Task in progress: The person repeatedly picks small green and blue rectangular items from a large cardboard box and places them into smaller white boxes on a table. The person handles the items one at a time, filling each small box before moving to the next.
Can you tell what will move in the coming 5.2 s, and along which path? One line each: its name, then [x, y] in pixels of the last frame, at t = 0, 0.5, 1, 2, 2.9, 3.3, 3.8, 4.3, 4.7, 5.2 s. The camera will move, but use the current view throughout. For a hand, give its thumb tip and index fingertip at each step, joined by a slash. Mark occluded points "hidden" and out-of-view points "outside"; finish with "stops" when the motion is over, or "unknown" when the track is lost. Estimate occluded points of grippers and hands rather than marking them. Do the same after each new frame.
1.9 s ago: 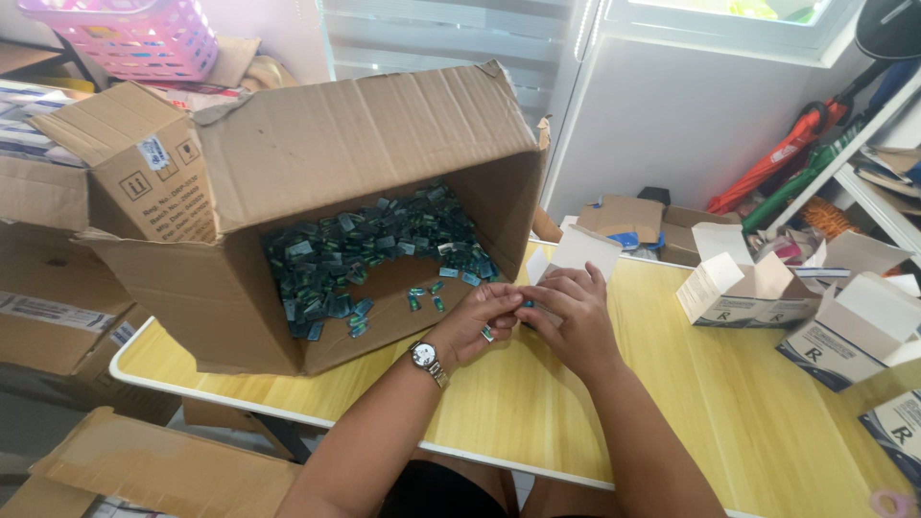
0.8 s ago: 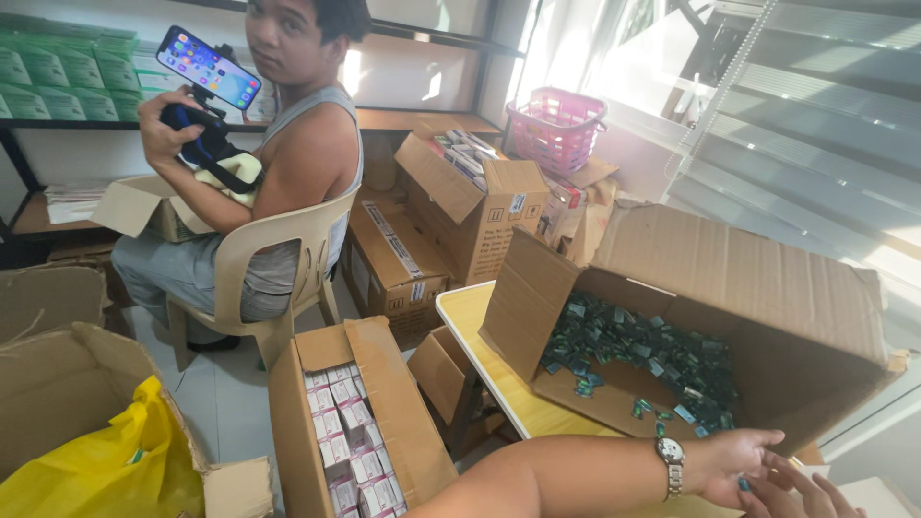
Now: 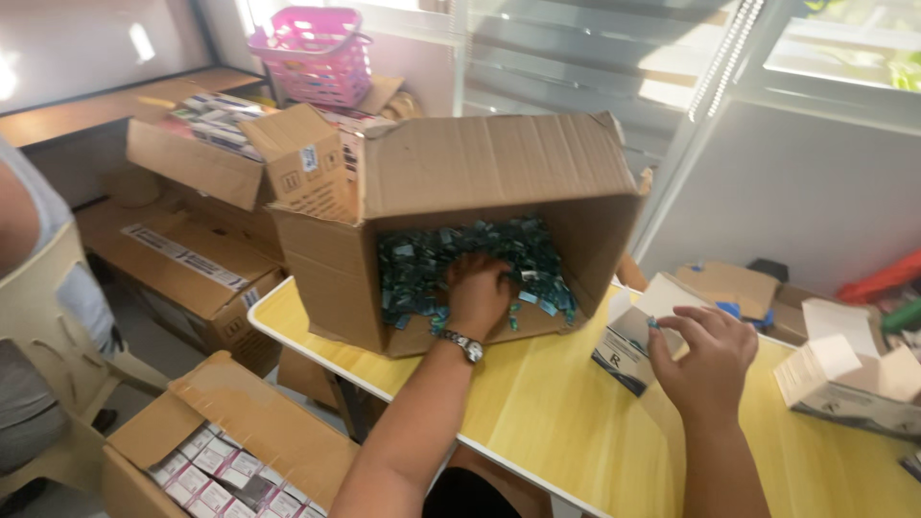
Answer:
handful of green-blue blister packs: hidden hidden hidden [475, 224] [548, 320] [553, 330] [553, 323] [557, 331] stops
left hand: [510, 278]/[509, 265] [488, 272]/[481, 267] [531, 289]/[519, 246] [488, 216]/[489, 223] [561, 289]/[561, 304] [568, 300]/[568, 314] [566, 296]/[566, 309] [573, 302]/[573, 313] stops
right hand: [656, 332]/[663, 327] [608, 301]/[611, 292] [614, 305]/[615, 296] [596, 309]/[596, 299] [563, 322]/[563, 314] [567, 321]/[572, 316] [607, 308]/[612, 301] [582, 317]/[584, 308] [587, 323]/[587, 310] [617, 303]/[627, 294]

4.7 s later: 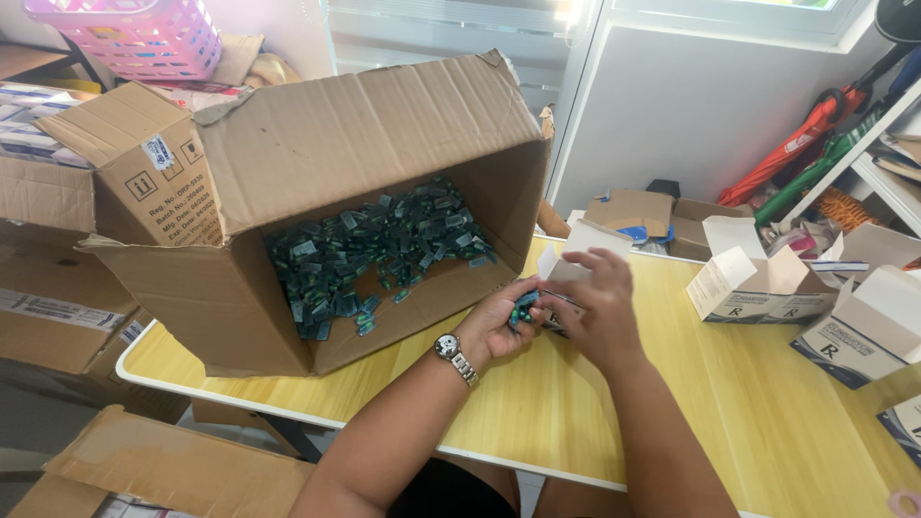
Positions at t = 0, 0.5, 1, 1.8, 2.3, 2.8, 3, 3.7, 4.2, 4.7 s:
left hand: [534, 276]/[534, 291] [534, 278]/[533, 292] [528, 271]/[536, 290] [522, 273]/[533, 286] [536, 274]/[535, 288] [545, 279]/[543, 294] [543, 275]/[545, 292] [533, 273]/[543, 287] [533, 279]/[553, 282] [537, 282]/[555, 279]
right hand: [550, 301]/[548, 288] [577, 277]/[585, 266] [550, 298]/[555, 290] [530, 322]/[530, 315] [565, 278]/[573, 260] [552, 301]/[553, 283] [556, 293]/[560, 277] [523, 324]/[527, 314] [552, 301]/[549, 284] [543, 311]/[545, 296]

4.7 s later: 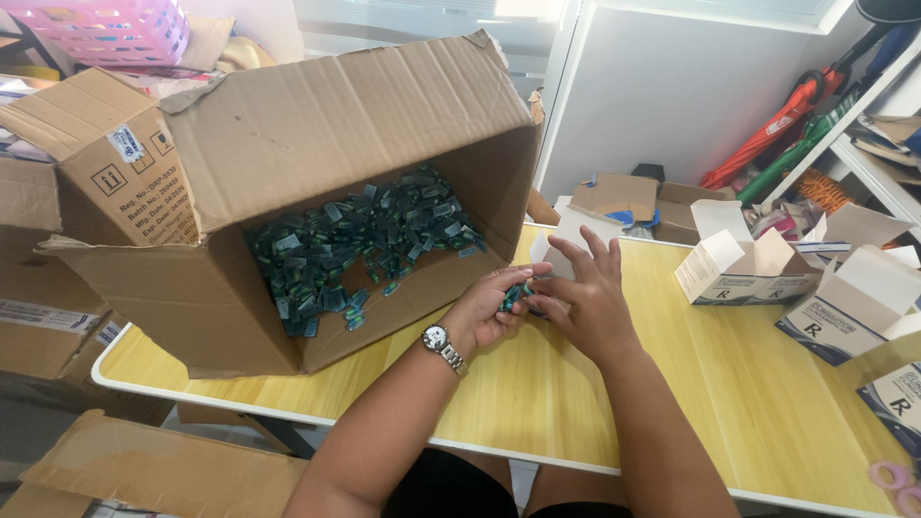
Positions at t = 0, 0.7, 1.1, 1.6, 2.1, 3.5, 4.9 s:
left hand: [528, 272]/[546, 268] [508, 256]/[516, 268] [520, 268]/[521, 277] [509, 259]/[515, 275] [506, 251]/[522, 279] [517, 266]/[532, 272] [513, 260]/[533, 268]
right hand: [534, 302]/[536, 287] [574, 262]/[578, 245] [519, 309]/[515, 301] [569, 271]/[569, 265] [515, 305]/[510, 279] [564, 267]/[571, 246] [525, 308]/[534, 280]

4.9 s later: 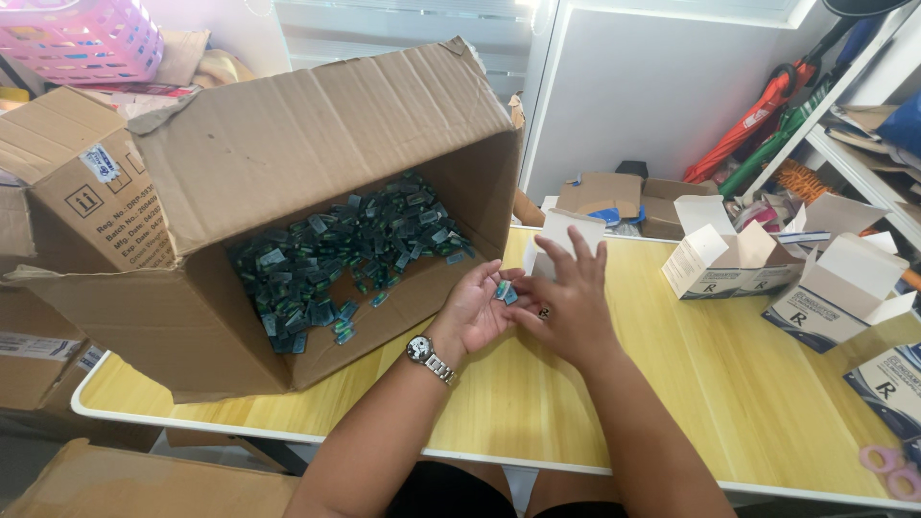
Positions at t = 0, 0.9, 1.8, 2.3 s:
left hand: [498, 266]/[518, 273] [504, 276]/[516, 270] [498, 267]/[486, 251] [424, 261]/[421, 245]
right hand: [511, 314]/[519, 285] [548, 283]/[549, 280] [556, 273]/[578, 239] [549, 279]/[553, 257]

